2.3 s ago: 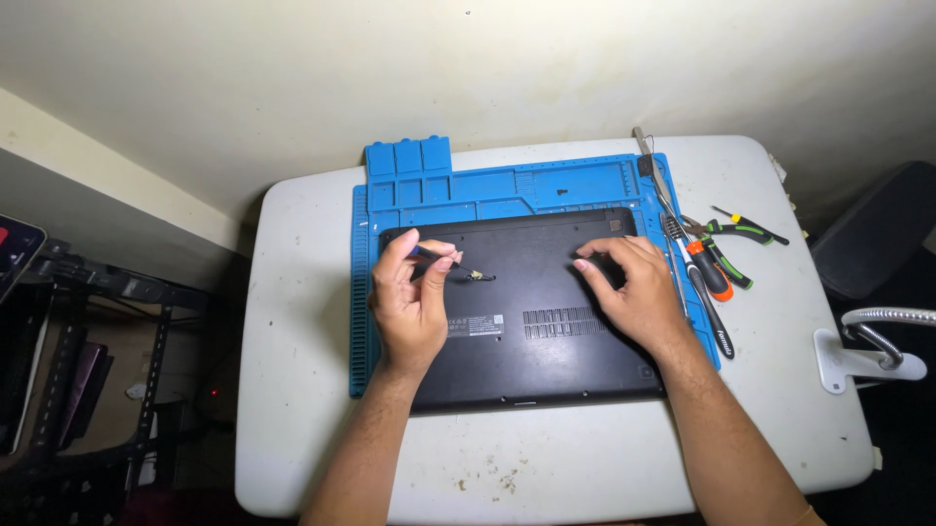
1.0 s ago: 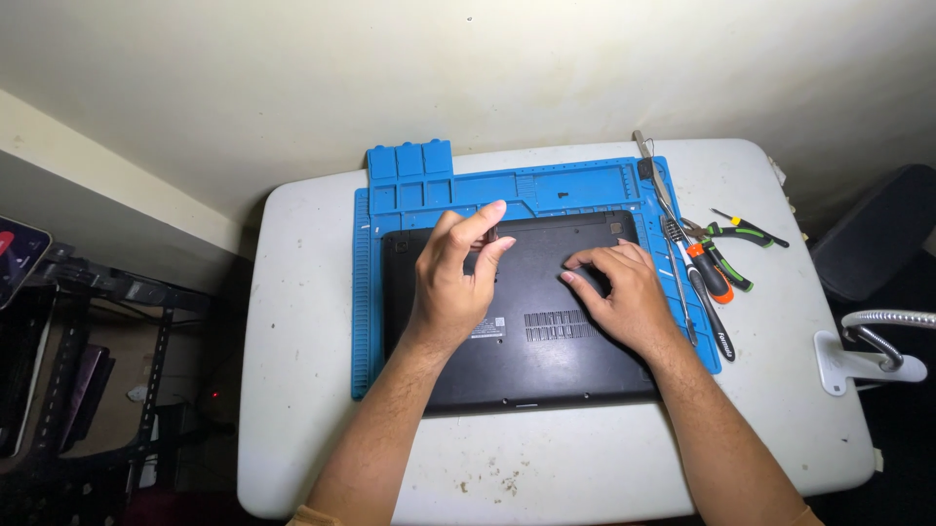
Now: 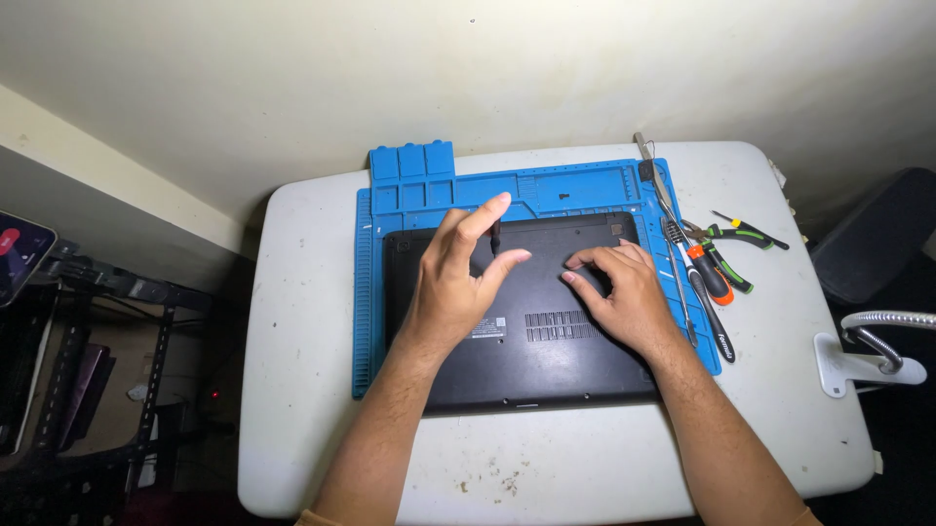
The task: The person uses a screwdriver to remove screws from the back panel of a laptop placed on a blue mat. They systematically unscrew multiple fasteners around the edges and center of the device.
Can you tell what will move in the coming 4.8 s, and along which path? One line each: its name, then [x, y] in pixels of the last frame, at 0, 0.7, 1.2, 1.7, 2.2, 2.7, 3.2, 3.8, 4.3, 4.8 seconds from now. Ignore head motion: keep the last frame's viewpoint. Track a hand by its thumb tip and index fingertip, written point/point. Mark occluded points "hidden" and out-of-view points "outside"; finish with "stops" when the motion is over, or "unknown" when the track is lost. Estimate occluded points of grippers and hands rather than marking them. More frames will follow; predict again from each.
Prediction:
black precision screwdriver: [496, 240] [494, 240] [492, 246] [490, 250] [485, 250] [493, 247] [489, 244] [502, 238] [491, 238] [467, 243]
left hand: [526, 251]/[506, 193] [499, 245]/[503, 201] [508, 256]/[503, 207] [530, 262]/[495, 205] [521, 247]/[489, 205] [513, 252]/[507, 211] [490, 244]/[493, 199] [504, 244]/[515, 193] [496, 244]/[502, 195] [490, 245]/[449, 200]

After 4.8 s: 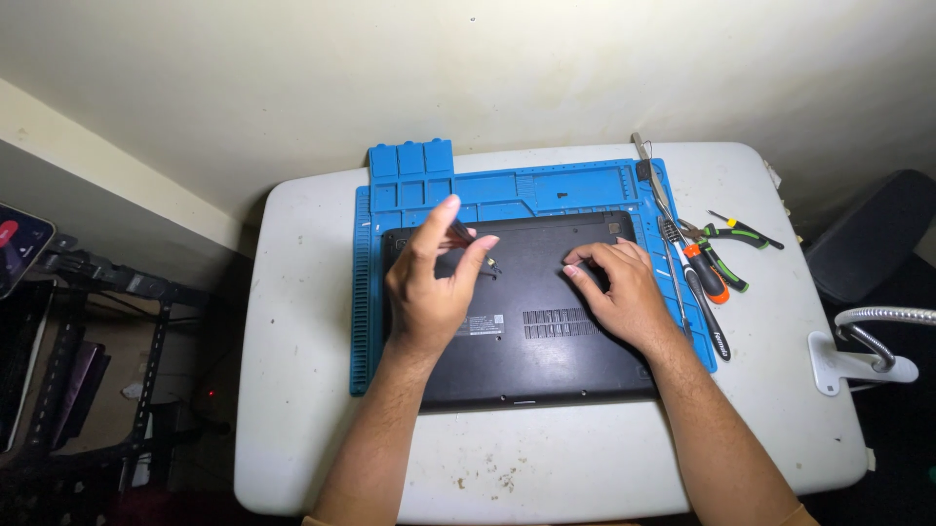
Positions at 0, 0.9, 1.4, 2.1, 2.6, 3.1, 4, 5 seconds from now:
black precision screwdriver: [468, 240] [460, 244] [449, 250] [469, 264] [495, 271] [648, 286] [716, 307] [715, 311]
left hand: [491, 242]/[450, 196] [475, 245]/[443, 204] [444, 241]/[374, 203] [464, 255]/[398, 229] [486, 263]/[427, 225] [654, 296]/[654, 247] [710, 308]/[756, 296] [720, 314]/[759, 301]
right hand: [566, 269]/[569, 263] [559, 279]/[562, 268] [557, 281]/[558, 268] [539, 299]/[543, 292] [605, 254]/[607, 239] [633, 264]/[631, 233] [623, 263]/[626, 238] [624, 262]/[625, 237]

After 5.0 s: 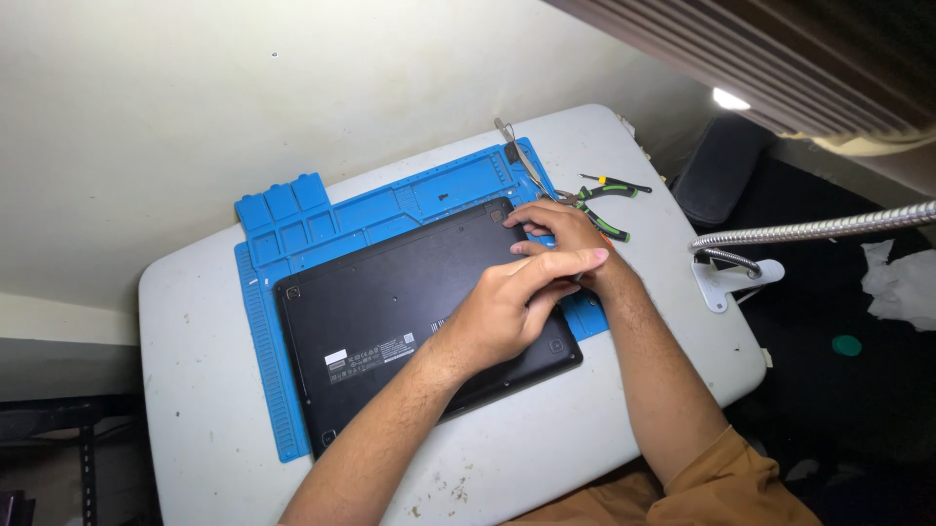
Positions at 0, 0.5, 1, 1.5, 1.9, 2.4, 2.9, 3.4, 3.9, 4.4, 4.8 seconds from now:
black precision screwdriver: [573, 281] [572, 277] [550, 301] [549, 301] [555, 295] [562, 288] [569, 281] [569, 279] [563, 275] [566, 289] [518, 276]
left hand: [580, 281]/[604, 262] [589, 288]/[606, 249] [609, 299]/[604, 239] [596, 294]/[590, 246] [583, 290]/[588, 251] [577, 290]/[590, 267] [571, 287]/[601, 246] [577, 284]/[606, 249] [575, 277]/[596, 242] [593, 297]/[608, 252] [584, 287]/[585, 241]
right hand: [513, 247]/[507, 223] [516, 246]/[508, 220] [510, 248]/[508, 223] [515, 249]/[510, 221] [515, 250]/[510, 223] [517, 248]/[509, 222] [503, 255]/[488, 219] [498, 261]/[483, 223] [505, 270]/[484, 227] [495, 263]/[482, 223] [504, 266]/[487, 226]

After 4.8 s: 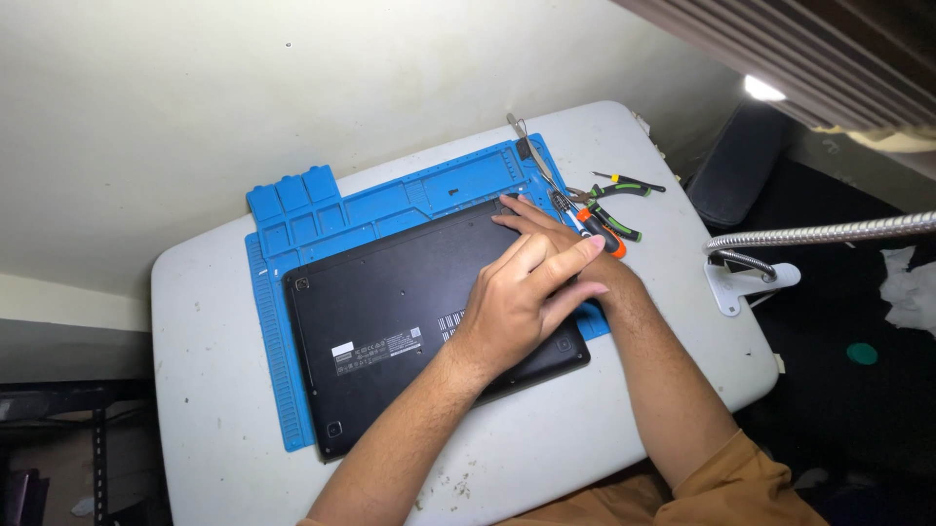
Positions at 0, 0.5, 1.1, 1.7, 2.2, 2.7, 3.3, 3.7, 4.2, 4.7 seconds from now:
black precision screwdriver: [527, 274] [476, 259] [424, 243] [415, 248] [436, 252] [532, 237] [543, 230] [551, 225] [555, 224] [553, 232]
left hand: [594, 287]/[596, 240] [585, 283]/[597, 246] [387, 233]/[325, 216] [389, 239]/[330, 225] [422, 241]/[366, 214] [533, 238]/[528, 201] [579, 231]/[589, 201] [555, 228]/[566, 187] [567, 231]/[573, 191] [573, 241]/[580, 196]
right hand: [513, 264]/[496, 223] [505, 261]/[494, 218] [501, 276]/[496, 232] [493, 251]/[497, 247] [521, 215]/[514, 212] [533, 234]/[519, 208] [540, 231]/[529, 222] [544, 235]/[543, 225] [540, 235]/[531, 225] [535, 238]/[519, 200]

